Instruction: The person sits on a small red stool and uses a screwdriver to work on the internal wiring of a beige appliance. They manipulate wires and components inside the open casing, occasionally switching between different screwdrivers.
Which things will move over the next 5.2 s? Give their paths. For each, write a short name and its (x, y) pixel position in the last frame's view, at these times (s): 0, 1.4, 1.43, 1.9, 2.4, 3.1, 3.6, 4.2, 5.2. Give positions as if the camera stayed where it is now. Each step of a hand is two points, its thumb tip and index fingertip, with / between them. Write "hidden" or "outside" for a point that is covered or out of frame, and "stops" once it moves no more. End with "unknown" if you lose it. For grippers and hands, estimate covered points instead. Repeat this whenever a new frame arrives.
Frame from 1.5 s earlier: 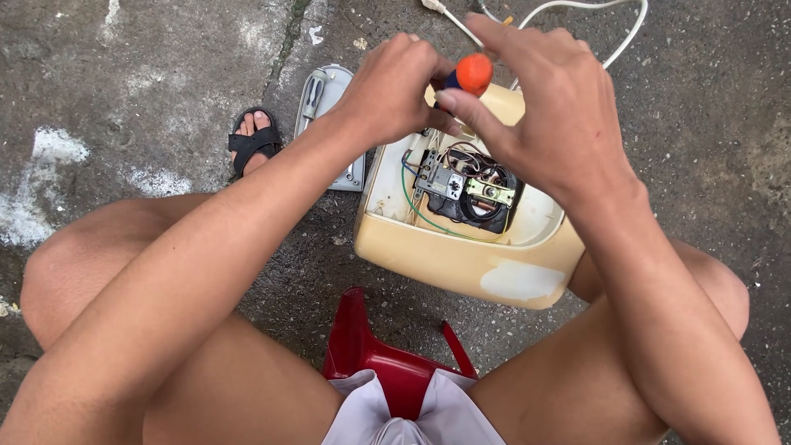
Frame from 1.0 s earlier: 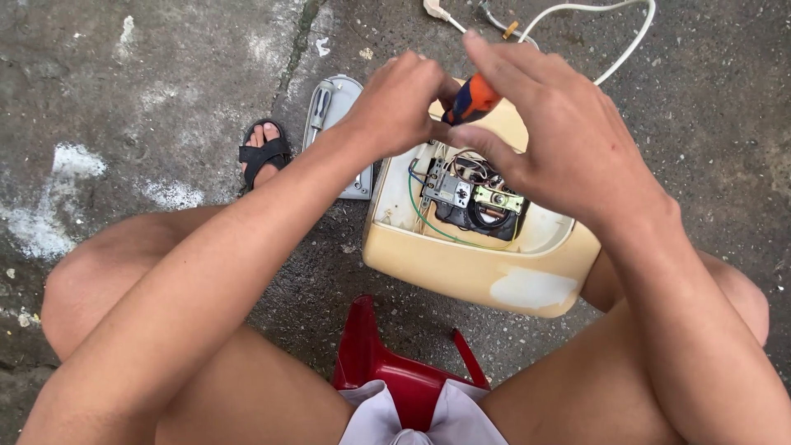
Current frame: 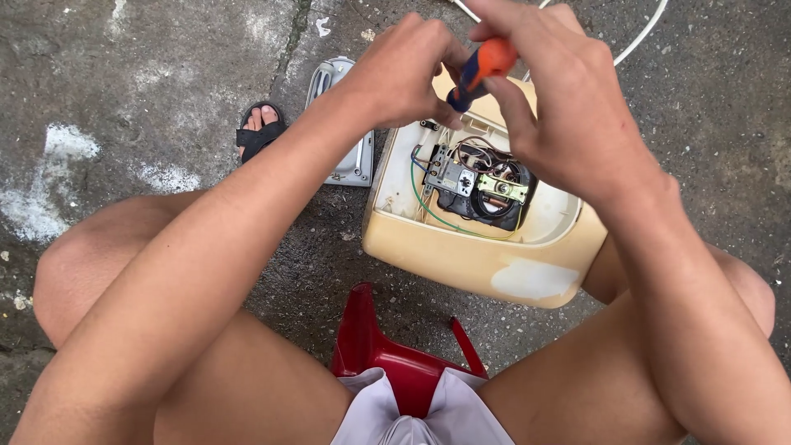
orange and blue screwdriver: (467, 87) (466, 86) (466, 84) (469, 87) (489, 86) (530, 80) (487, 97) (488, 96) (500, 90)
left hand: (458, 133)/(463, 98) (470, 132)/(450, 80) (472, 132)/(451, 85) (481, 133)/(449, 97) (445, 129)/(445, 94) (405, 144)/(419, 145) (432, 137)/(421, 135) stops
right hand: (499, 83)/(468, 4) (454, 79)/(494, 37) (455, 77)/(495, 40) (471, 83)/(484, 63) (504, 62)/(524, 67) (572, 41)/(603, 29) (514, 75)/(526, 43) (525, 65)/(538, 41) (544, 55)/(554, 46)

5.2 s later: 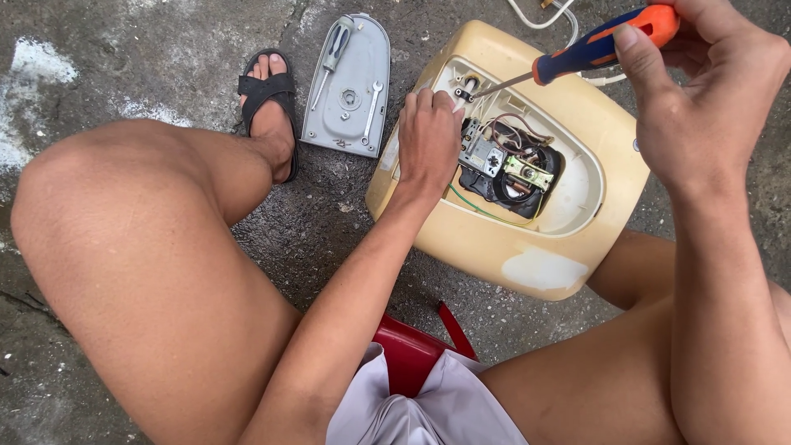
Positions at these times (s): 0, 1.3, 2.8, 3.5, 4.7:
orange and blue screwdriver: (562, 62) (514, 86) (540, 68) (566, 63) (550, 85)
left hand: (465, 113)/(447, 101) (467, 112)/(448, 101) (483, 106)/(476, 90) stops
right hand: (622, 29)/(635, 20) (536, 40)/(574, 76) (567, 19)/outside (552, 107)/outside (553, 22)/(623, 18)

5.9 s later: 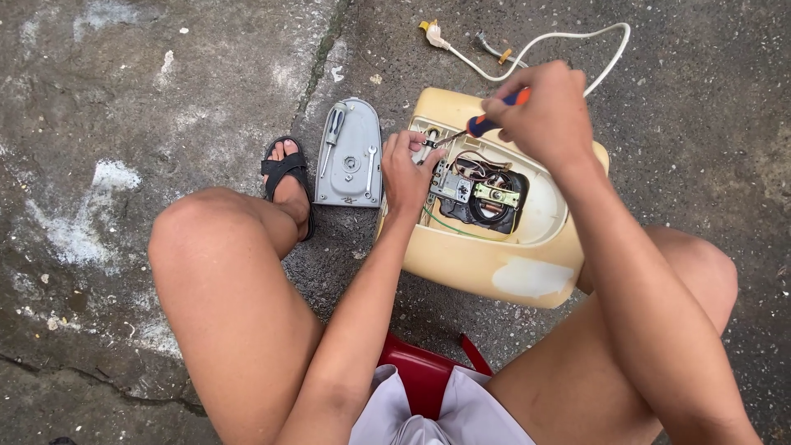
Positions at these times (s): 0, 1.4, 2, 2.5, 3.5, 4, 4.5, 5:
orange and blue screwdriver: (481, 125) (512, 163) (513, 162) (497, 163) (449, 150) (465, 148) (470, 148) (477, 150)
left hand: (446, 151)/(424, 142) (437, 189)/(431, 175) (439, 188)/(433, 174) (439, 187)/(435, 174) (447, 188)/(432, 178) stops
right hand: (489, 103)/(491, 112) (536, 143)/(540, 149) (540, 137)/(544, 150) (525, 133)/(519, 150) (446, 140)/(464, 126) (464, 125)/(488, 140) (477, 154)/(494, 145) (492, 158)/(493, 139)

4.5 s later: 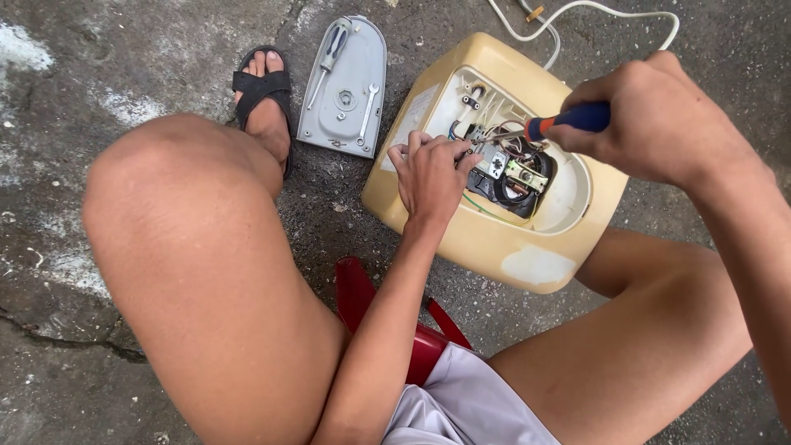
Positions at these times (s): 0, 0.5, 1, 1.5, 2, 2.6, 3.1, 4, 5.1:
orange and blue screwdriver: (546, 126) (545, 127) (543, 122) (525, 118) (535, 108) (542, 121) (524, 121) (547, 124) (546, 136)
right hand: (557, 135)/(574, 128) (564, 142)/(566, 120) (560, 137)/(553, 115) (536, 99)/(533, 64) (558, 120)/(584, 58) (519, 119)/(560, 37) (514, 125)/(554, 81) (573, 147)/(566, 75) (553, 146)/(579, 124)

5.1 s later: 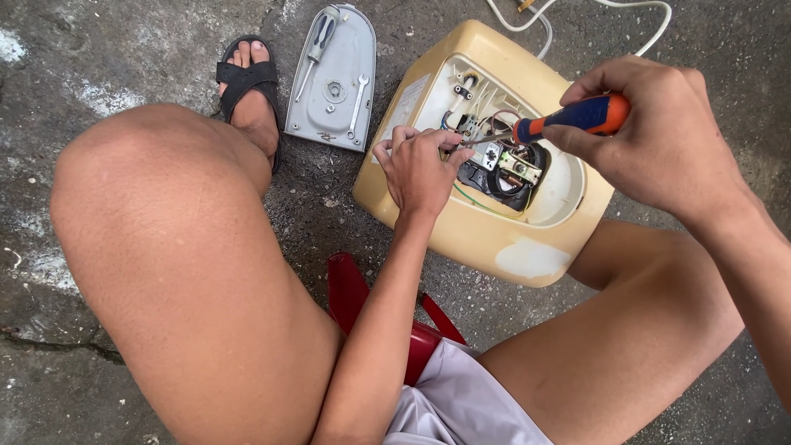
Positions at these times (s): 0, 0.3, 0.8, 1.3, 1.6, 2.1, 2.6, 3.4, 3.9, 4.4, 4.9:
orange and blue screwdriver: (541, 126) (543, 127) (548, 126) (547, 129) (545, 130) (519, 138) (523, 135) (516, 125) (519, 140) (524, 125) (523, 132)
right hand: (549, 136)/(575, 113) (554, 134)/(575, 114) (558, 128)/(581, 112) (559, 130)/(583, 117) (553, 132)/(581, 116) (520, 141)/(558, 117) (543, 149)/(545, 129) (550, 149)/(540, 88) (515, 166)/(516, 66) (512, 164)/(531, 49) (507, 115)/(567, 20)

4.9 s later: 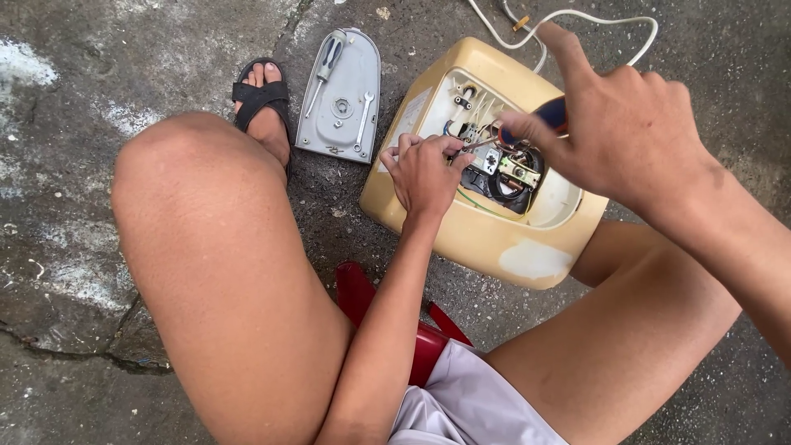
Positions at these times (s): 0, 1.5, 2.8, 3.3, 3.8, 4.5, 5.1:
orange and blue screwdriver: (517, 131) (515, 133) (513, 136) (515, 133) (521, 125) (673, 140) (693, 149)
left hand: (474, 158)/(461, 148) (452, 134)/(441, 138) (446, 135)/(438, 129) (471, 159)/(467, 141) (472, 153)/(472, 141) (473, 172)/(484, 140) (478, 165)/(491, 138)
right hand: (501, 115)/(552, 30) (525, 126)/(527, 76) (527, 138)/(522, 107) (516, 100)/(549, 66) (532, 113)/(543, 93) (733, 124)/(730, 133) (746, 144)/(753, 150)

